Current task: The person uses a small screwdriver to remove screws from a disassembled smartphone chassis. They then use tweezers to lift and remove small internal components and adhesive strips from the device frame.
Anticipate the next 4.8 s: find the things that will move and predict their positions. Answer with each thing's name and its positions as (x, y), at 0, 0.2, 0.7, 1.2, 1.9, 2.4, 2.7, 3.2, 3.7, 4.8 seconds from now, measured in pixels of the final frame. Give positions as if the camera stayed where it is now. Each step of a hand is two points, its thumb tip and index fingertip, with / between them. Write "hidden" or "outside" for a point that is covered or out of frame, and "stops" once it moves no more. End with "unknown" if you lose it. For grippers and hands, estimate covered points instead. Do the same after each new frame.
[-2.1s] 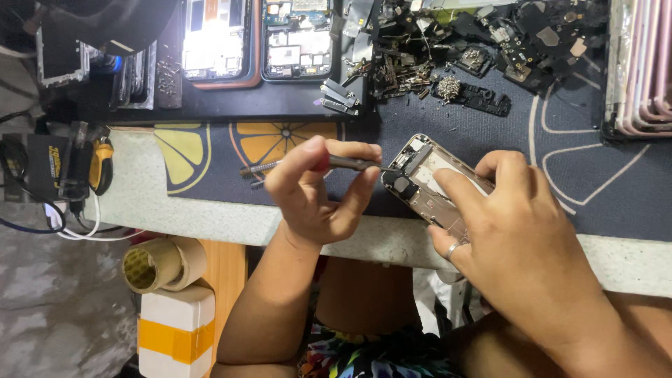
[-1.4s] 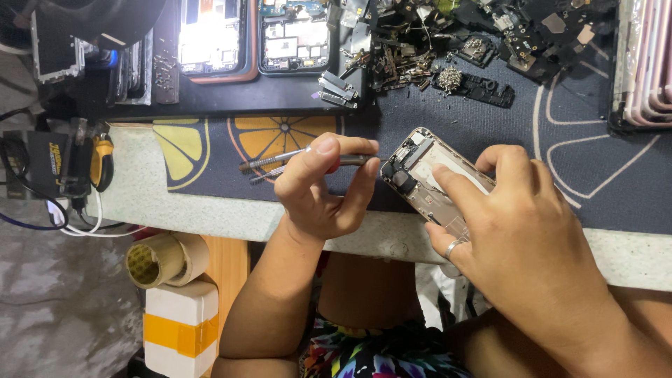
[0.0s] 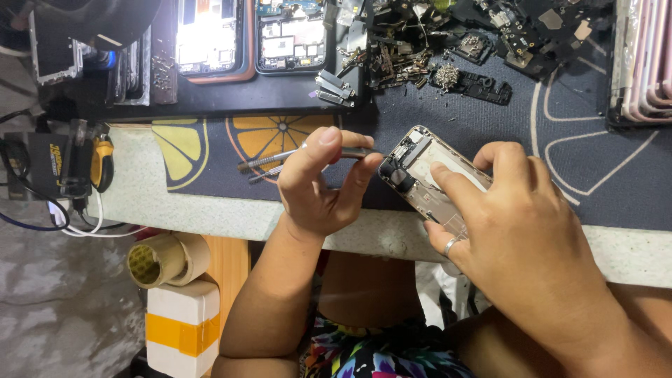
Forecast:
small metal screwdriver with red cap: (352, 152) (353, 153) (352, 152) (358, 147) (353, 137) (356, 144) (355, 143) (359, 146) (352, 141) (393, 25)
left hand: (375, 157)/(328, 140) (373, 155)/(325, 141) (373, 155)/(328, 138) (370, 154)/(341, 129) (376, 150)/(338, 112) (371, 150)/(342, 119) (382, 152)/(342, 120) (388, 152)/(335, 116) (374, 143)/(323, 113) (437, 74)/(449, 22)
right hand: (432, 232)/(441, 172) (432, 232)/(441, 172) (432, 231)/(441, 173) (433, 232)/(440, 172) (432, 233)/(442, 174) (432, 233)/(442, 173) (433, 233)/(440, 174) (433, 234)/(443, 173) (432, 232)/(443, 172) (434, 238)/(446, 189)

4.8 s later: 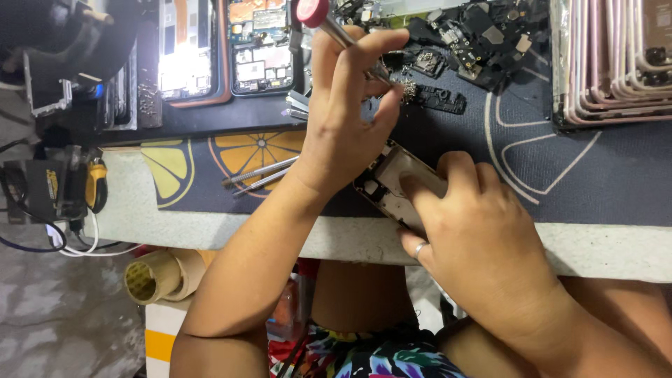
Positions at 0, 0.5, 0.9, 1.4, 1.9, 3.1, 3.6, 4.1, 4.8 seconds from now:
small metal screwdriver with red cap: (348, 44) (348, 31) (282, 141) (289, 188) (294, 201) (308, 209) (316, 210) (318, 217) (342, 216)
open rose-gold smartphone chassis: (417, 195) (415, 195) (410, 194) (410, 193) (407, 192) (408, 193) (403, 190) (407, 191) (412, 190)
left hand: (395, 86)/(394, 39) (405, 81)/(394, 28) (327, 155)/(259, 122) (321, 189)/(252, 180) (322, 195)/(265, 205) (342, 210)/(276, 200) (336, 207)/(306, 195) (345, 211)/(302, 209) (352, 218)/(324, 219)
right hand: (407, 240)/(416, 193) (412, 241)/(416, 191) (403, 237)/(404, 179) (401, 233)/(404, 180) (399, 233)/(401, 178) (401, 233)/(404, 178) (398, 231)/(400, 177) (400, 232)/(402, 179) (405, 231)/(408, 177)

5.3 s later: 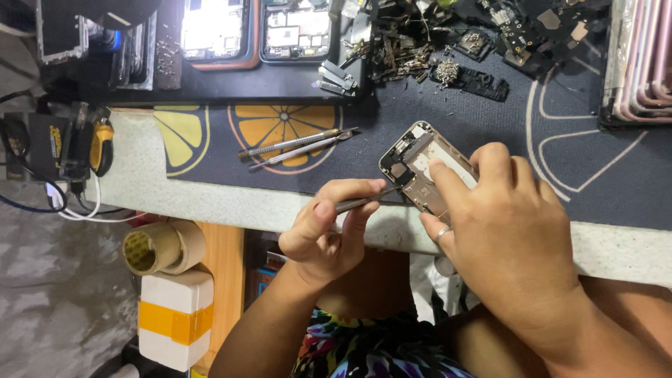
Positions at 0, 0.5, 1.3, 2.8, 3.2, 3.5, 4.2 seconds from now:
small metal screwdriver with red cap: (352, 204) (378, 193) (388, 197) (358, 195) (326, 182) (330, 186) (376, 207)
open rose-gold smartphone chassis: (439, 182) (441, 178) (439, 183) (442, 187) (464, 198) (464, 198) (435, 194)
left hand: (368, 201)/(325, 201) (410, 199)/(380, 188) (407, 202)/(384, 192) (387, 196)/(326, 183) (357, 179)/(292, 171) (360, 192)/(297, 182) (390, 205)/(361, 198)
right hand: (430, 222)/(438, 165) (429, 221)/(439, 166) (427, 224)/(436, 168) (418, 197)/(418, 178) (461, 98)/(466, 85) (469, 101)/(481, 92) (437, 184)/(437, 169)

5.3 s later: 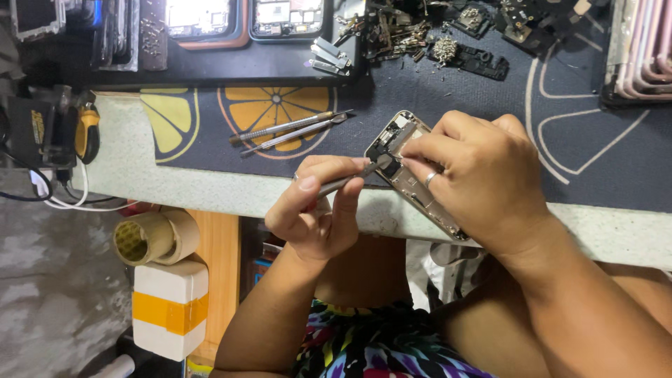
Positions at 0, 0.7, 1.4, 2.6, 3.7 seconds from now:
small metal screwdriver with red cap: (338, 184) (341, 186) (346, 184) (311, 147) (344, 171)
left hand: (358, 180)/(312, 181) (360, 181)/(318, 178) (364, 179)/(325, 184) (329, 141)/(281, 128) (362, 169)/(317, 173)
right hand: (405, 161)/(411, 154) (406, 154)/(416, 151) (403, 166)/(415, 162) (429, 153)/(402, 138) (421, 229)/(406, 158)

